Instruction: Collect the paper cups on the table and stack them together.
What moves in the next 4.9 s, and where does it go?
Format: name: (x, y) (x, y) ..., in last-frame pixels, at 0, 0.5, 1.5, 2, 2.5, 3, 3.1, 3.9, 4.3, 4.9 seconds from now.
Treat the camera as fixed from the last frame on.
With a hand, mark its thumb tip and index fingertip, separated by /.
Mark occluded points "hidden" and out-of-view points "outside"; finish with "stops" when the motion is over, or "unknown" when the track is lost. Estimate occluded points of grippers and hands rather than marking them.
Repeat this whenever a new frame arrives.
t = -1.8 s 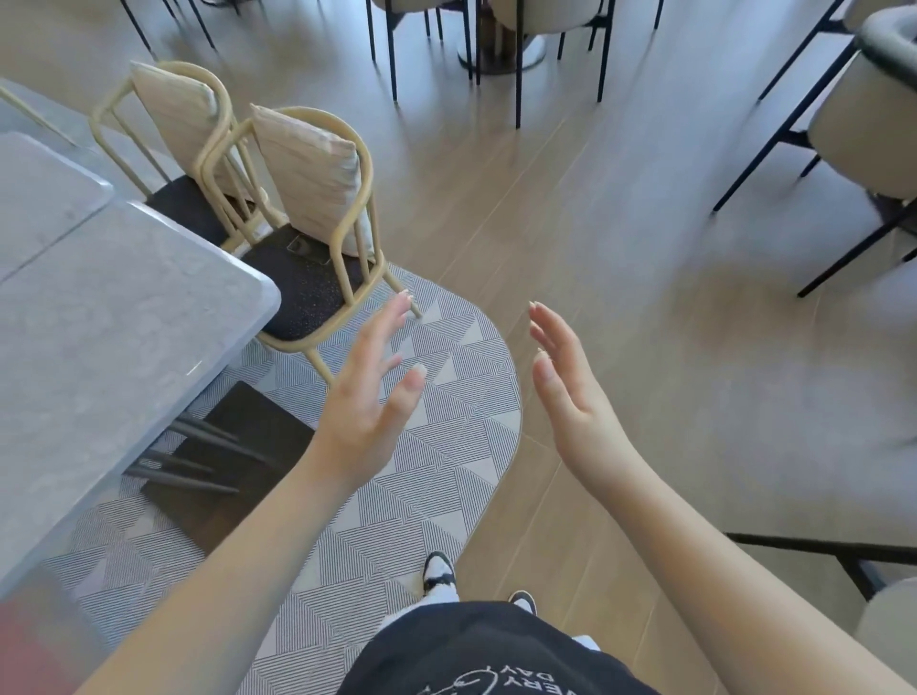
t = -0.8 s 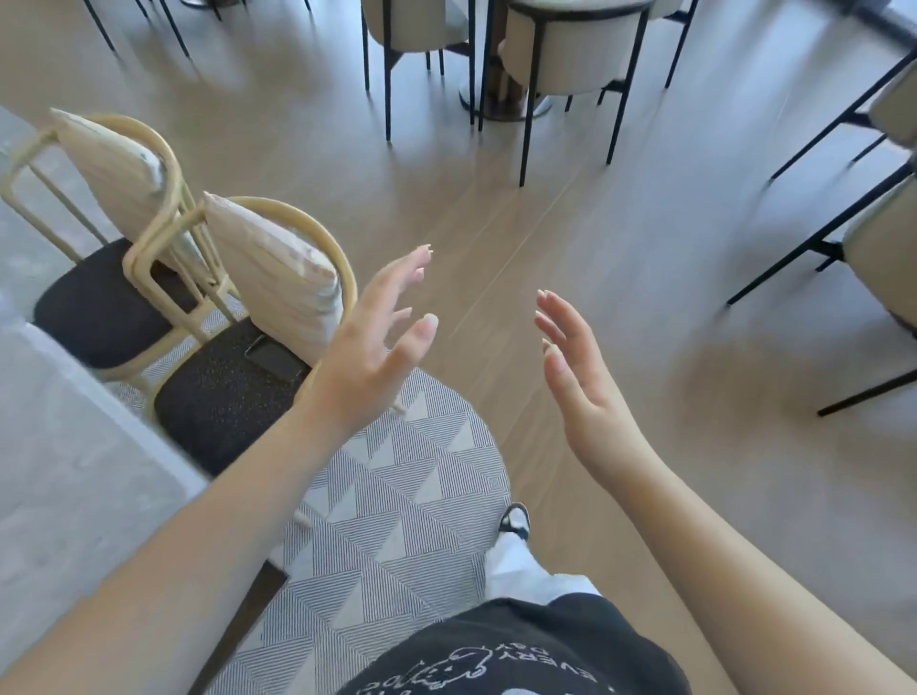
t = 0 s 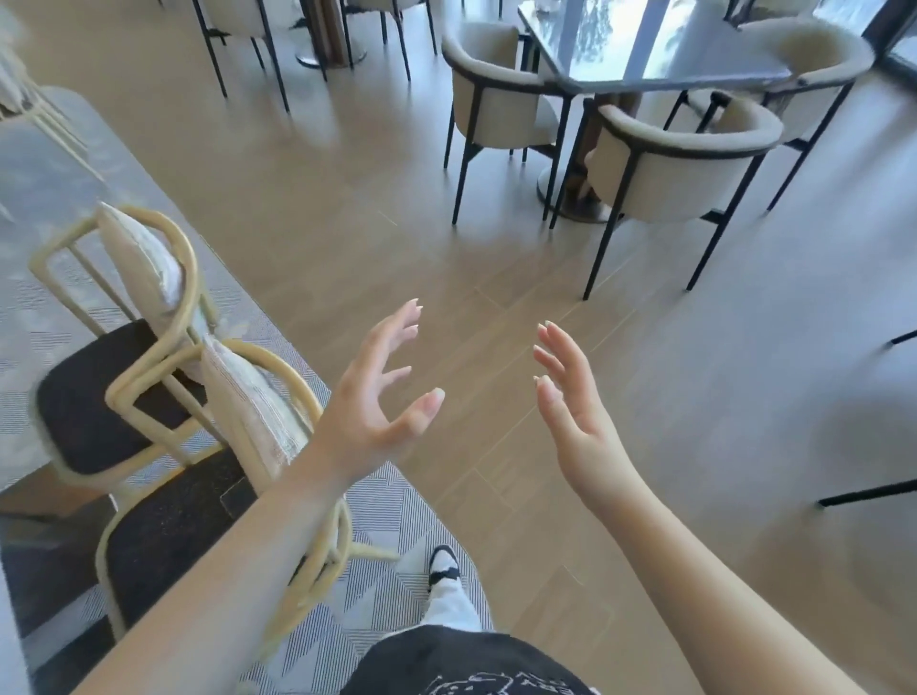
left hand: (439, 386)/(417, 305) (381, 151)/(363, 111) outside outside outside outside outside outside outside outside
right hand: (537, 378)/(544, 327) (459, 162)/(466, 135) outside outside outside outside outside outside outside outside

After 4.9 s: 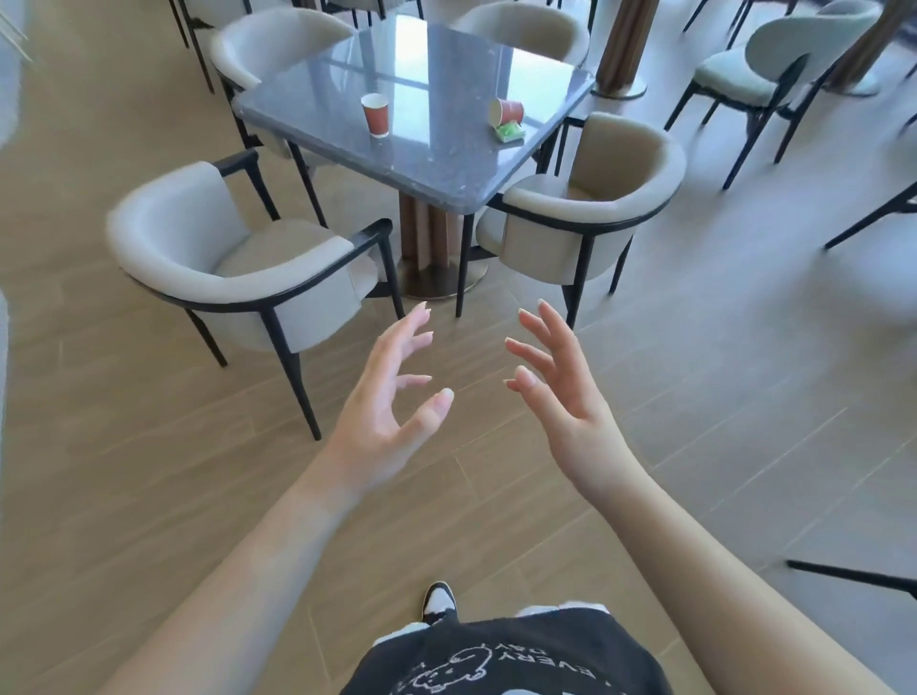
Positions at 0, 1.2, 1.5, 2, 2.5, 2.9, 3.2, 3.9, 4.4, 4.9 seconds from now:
red paper cup: (375, 115) (375, 115) (375, 115) (375, 115) (375, 115) (375, 115) (379, 115) (411, 82) (429, 79) (429, 83)
red paper cup: (506, 112) (506, 112) (506, 112) (506, 112) (506, 112) (506, 112) (506, 112) (499, 112) (452, 35) (437, 69)
left hand: (446, 386)/(429, 307) (484, 89)/(465, 61) (451, 64)/(436, 42) (415, 33)/(404, 17) (407, 46)/(394, 28) (398, 115)/(376, 84) (390, 124)/(376, 106) (422, 95)/(405, 69) (440, 92)/(420, 68) (442, 92)/(428, 65)
right hand: (517, 367)/(540, 300) (527, 84)/(536, 57) (490, 62)/(499, 33) (452, 33)/(462, 7) (461, 42)/(467, 25) (476, 65)/(479, 59) (490, 72)/(496, 67) (499, 100)/(505, 109) (468, 35)/(462, 29) (446, 42)/(445, 56)

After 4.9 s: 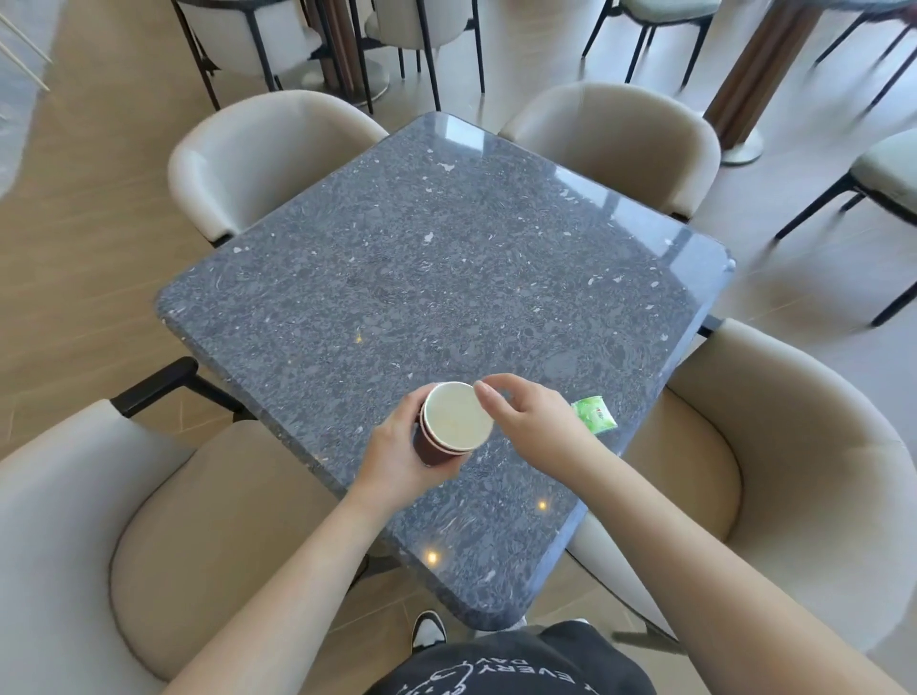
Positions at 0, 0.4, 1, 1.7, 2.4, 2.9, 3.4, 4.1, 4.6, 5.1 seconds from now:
red paper cup: (436, 444) (427, 474) (467, 527) outside outside outside outside outside outside outside
red paper cup: (456, 418) (451, 446) (495, 500) outside outside outside outside outside outside outside
left hand: (463, 454)/(439, 390) (458, 493)/(444, 415) (502, 554)/(496, 477) outside outside outside outside outside outside outside
right hand: (478, 384)/(475, 388) (427, 453)/(452, 394) (508, 512)/(535, 450) outside unknown

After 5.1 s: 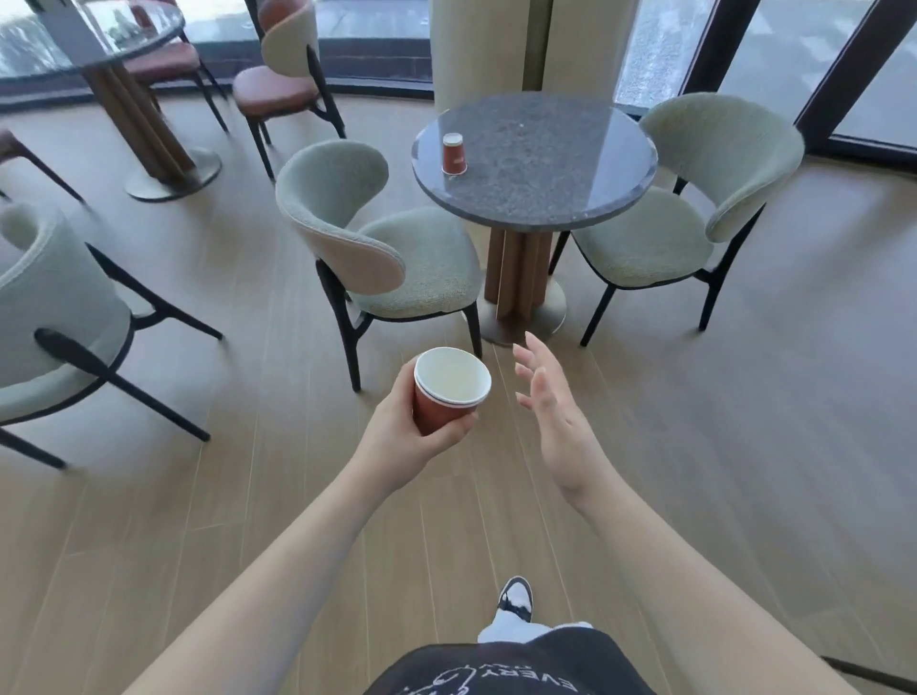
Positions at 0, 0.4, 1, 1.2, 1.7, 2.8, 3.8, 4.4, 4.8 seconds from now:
red paper cup: (441, 411) (457, 289) (420, 152) (422, 130) (433, 104) (422, 93) (395, 110) (380, 116) (352, 143)
red paper cup: (451, 378) (463, 263) (424, 133) (425, 112) (433, 89) (420, 80) (396, 104) (373, 110) (347, 137)
red paper cup: (453, 153) (453, 153) (453, 153) (453, 153) (453, 153) (444, 46) (393, 62) (377, 90) (345, 120)
left hand: (474, 416)/(444, 356) (484, 289)/(456, 252) (438, 149)/(417, 125) (438, 126)/(417, 107) (449, 95)/(421, 88) (437, 92)/(410, 69) (413, 105)/(381, 92) (397, 120)/(367, 85) (368, 144)/(334, 120)
right hand: (535, 368)/(524, 338) (551, 241)/(539, 240) (469, 134)/(474, 129) (471, 106)/(476, 102) (471, 111)/(478, 97) (454, 46)/(444, 57) (401, 81)/(387, 61) (375, 98)/(358, 85) (345, 94)/(327, 95)

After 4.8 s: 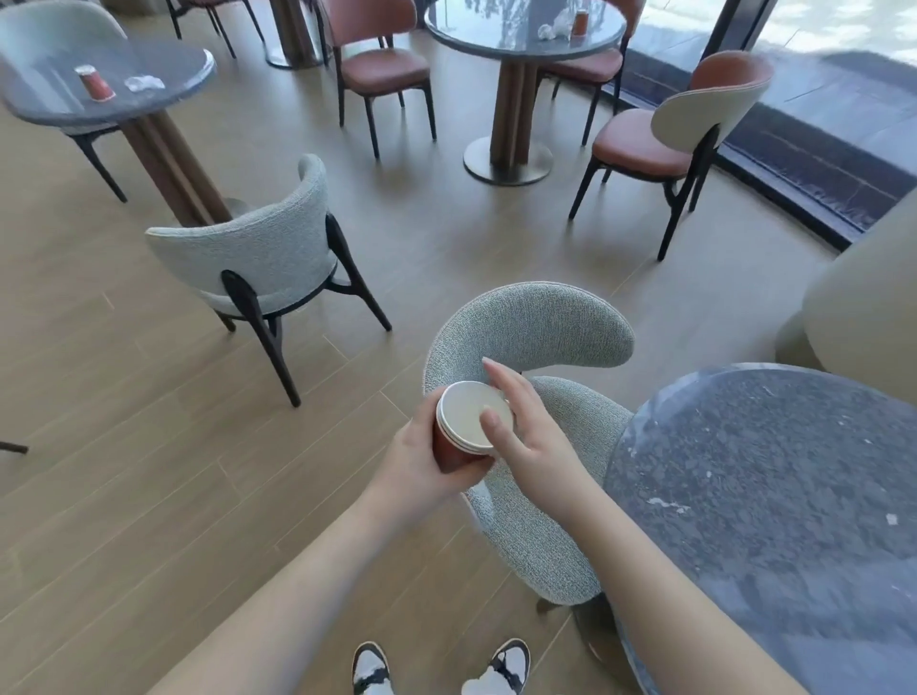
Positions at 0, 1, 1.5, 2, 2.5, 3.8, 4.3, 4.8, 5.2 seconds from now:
red paper cup: (454, 450) (31, 397) outside outside outside outside outside (0, 30) (3, 33)
red paper cup: (457, 436) (35, 381) outside outside outside outside outside (3, 27) (6, 29)
red paper cup: (473, 416) (32, 358) outside outside outside outside outside (5, 20) (8, 23)
left hand: (485, 463)/(462, 400) (79, 391)/(7, 351) outside outside outside outside outside (9, 26)/(5, 25) (13, 31)/(6, 24)
right hand: (476, 411)/(480, 364) (44, 327)/(76, 300) (27, 227)/(37, 214) outside outside outside (19, 34)/(28, 26) (72, 70)/(81, 56) (82, 82)/(96, 76)

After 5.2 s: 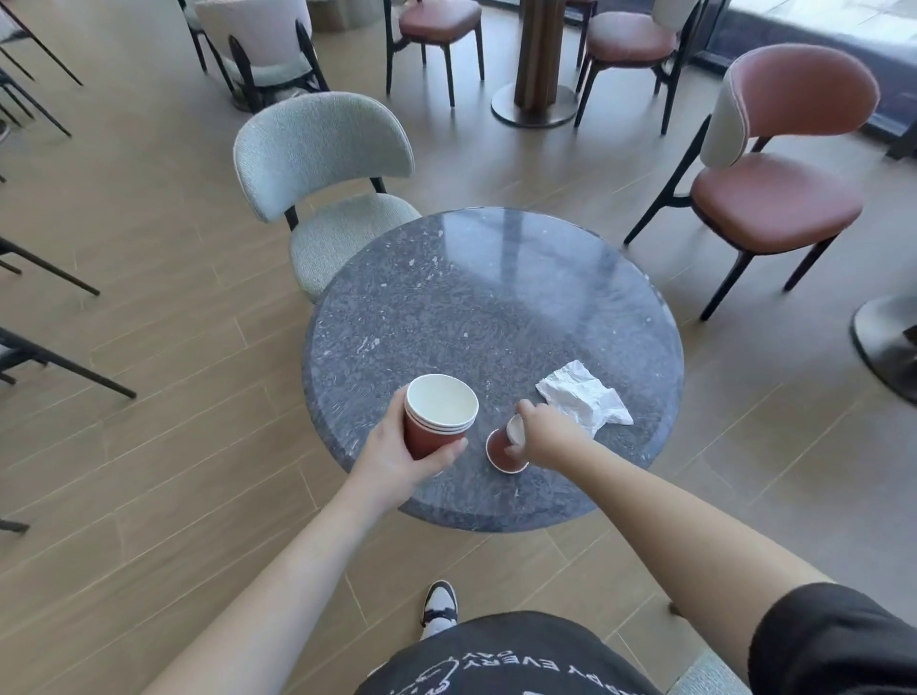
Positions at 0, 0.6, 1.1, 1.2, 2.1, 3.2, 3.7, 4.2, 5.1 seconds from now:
red paper cup: (431, 438) (440, 413) (453, 412) (455, 412) (467, 418) (713, 493) outside outside outside
red paper cup: (437, 426) (447, 402) (459, 402) (461, 402) (475, 409) (730, 488) outside outside outside
red paper cup: (441, 403) (455, 382) (463, 396) (465, 396) (481, 403) (739, 486) outside outside outside
red paper cup: (509, 446) (501, 317) (470, 346) (473, 348) (495, 387) (757, 472) outside outside outside
left hand: (466, 448)/(425, 392) (465, 425)/(443, 370) (479, 424)/(466, 380) (481, 423)/(468, 377) (492, 435)/(484, 367) (750, 529)/(760, 457) outside outside outside
right hand: (508, 449)/(526, 419) (513, 337)/(496, 326) (467, 377)/(472, 352) (467, 384)/(475, 354) (477, 375)/(514, 324) outside/(853, 482) outside outside outside

